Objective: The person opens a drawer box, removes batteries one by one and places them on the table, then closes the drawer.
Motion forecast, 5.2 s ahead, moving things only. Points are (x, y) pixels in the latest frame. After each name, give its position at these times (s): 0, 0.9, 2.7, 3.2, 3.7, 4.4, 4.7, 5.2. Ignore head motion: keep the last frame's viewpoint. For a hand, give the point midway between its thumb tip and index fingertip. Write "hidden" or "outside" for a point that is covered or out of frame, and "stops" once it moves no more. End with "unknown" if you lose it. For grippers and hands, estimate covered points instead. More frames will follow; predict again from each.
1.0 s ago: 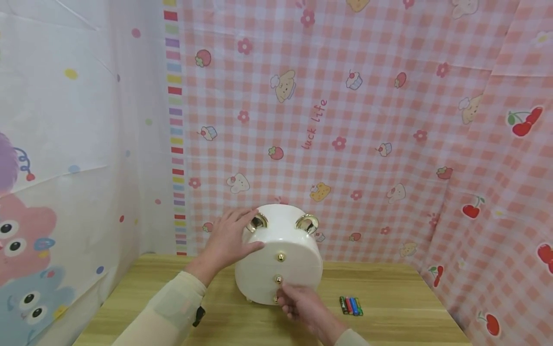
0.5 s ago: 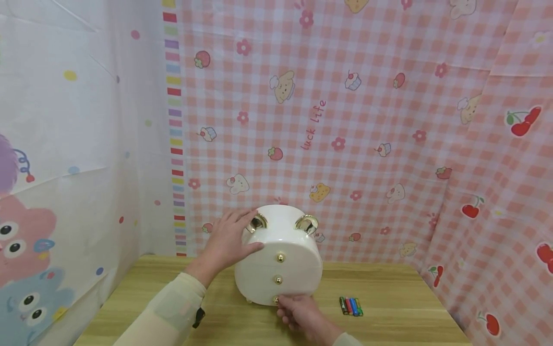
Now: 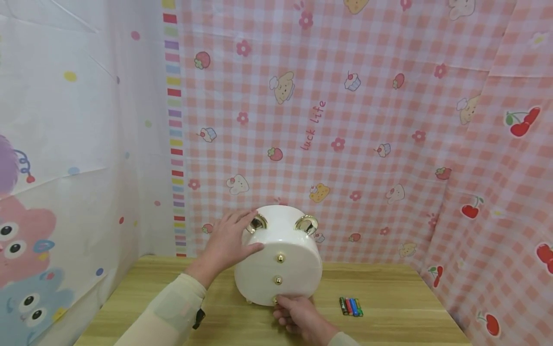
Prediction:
white plastic drawer with gold knob: (276, 297) (276, 299) (277, 317) (278, 322) stops
right hand: (273, 296) (272, 298) (275, 333) (273, 338) (277, 342) (293, 296) stops

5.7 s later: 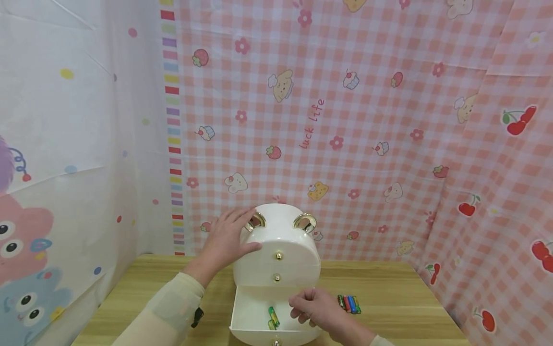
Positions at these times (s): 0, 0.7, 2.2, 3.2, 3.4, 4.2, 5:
right hand: (289, 298) (285, 302) (276, 306) stops

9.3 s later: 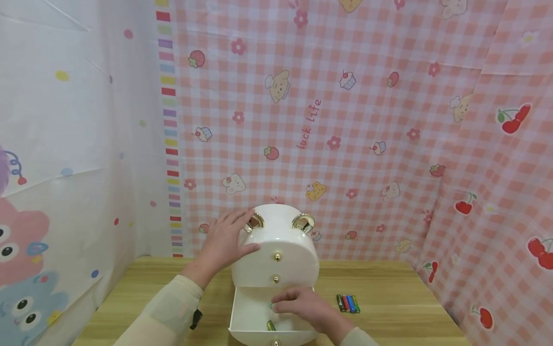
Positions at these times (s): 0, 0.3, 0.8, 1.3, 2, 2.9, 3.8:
green and yellow battery: (274, 306) (275, 305) (277, 305) (281, 303) (288, 303) (307, 301) (326, 301)
right hand: (272, 300) (274, 299) (276, 299) (279, 297) (287, 293) (306, 291) (323, 290)

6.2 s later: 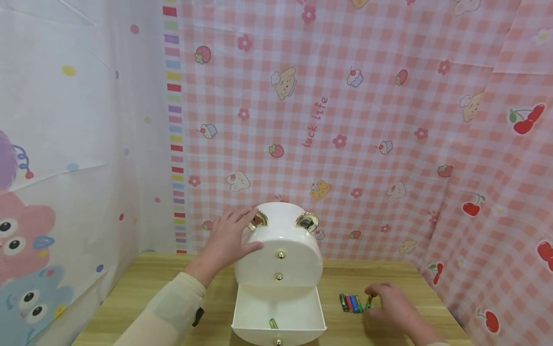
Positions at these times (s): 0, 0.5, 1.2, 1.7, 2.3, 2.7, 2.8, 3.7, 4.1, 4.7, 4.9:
right hand: (360, 297) (368, 295) (360, 295) (357, 293) (357, 292) (357, 294) (357, 294) (356, 295) (354, 296) (348, 292) (347, 292)

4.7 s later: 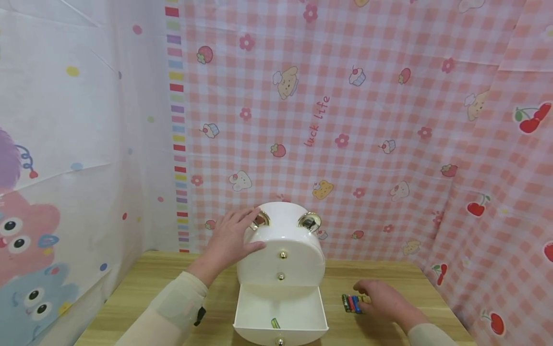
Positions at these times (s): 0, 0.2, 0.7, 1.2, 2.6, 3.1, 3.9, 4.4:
right hand: (350, 293) (349, 292) (346, 292) (335, 292) (305, 302) (293, 311) (277, 312) (274, 309)

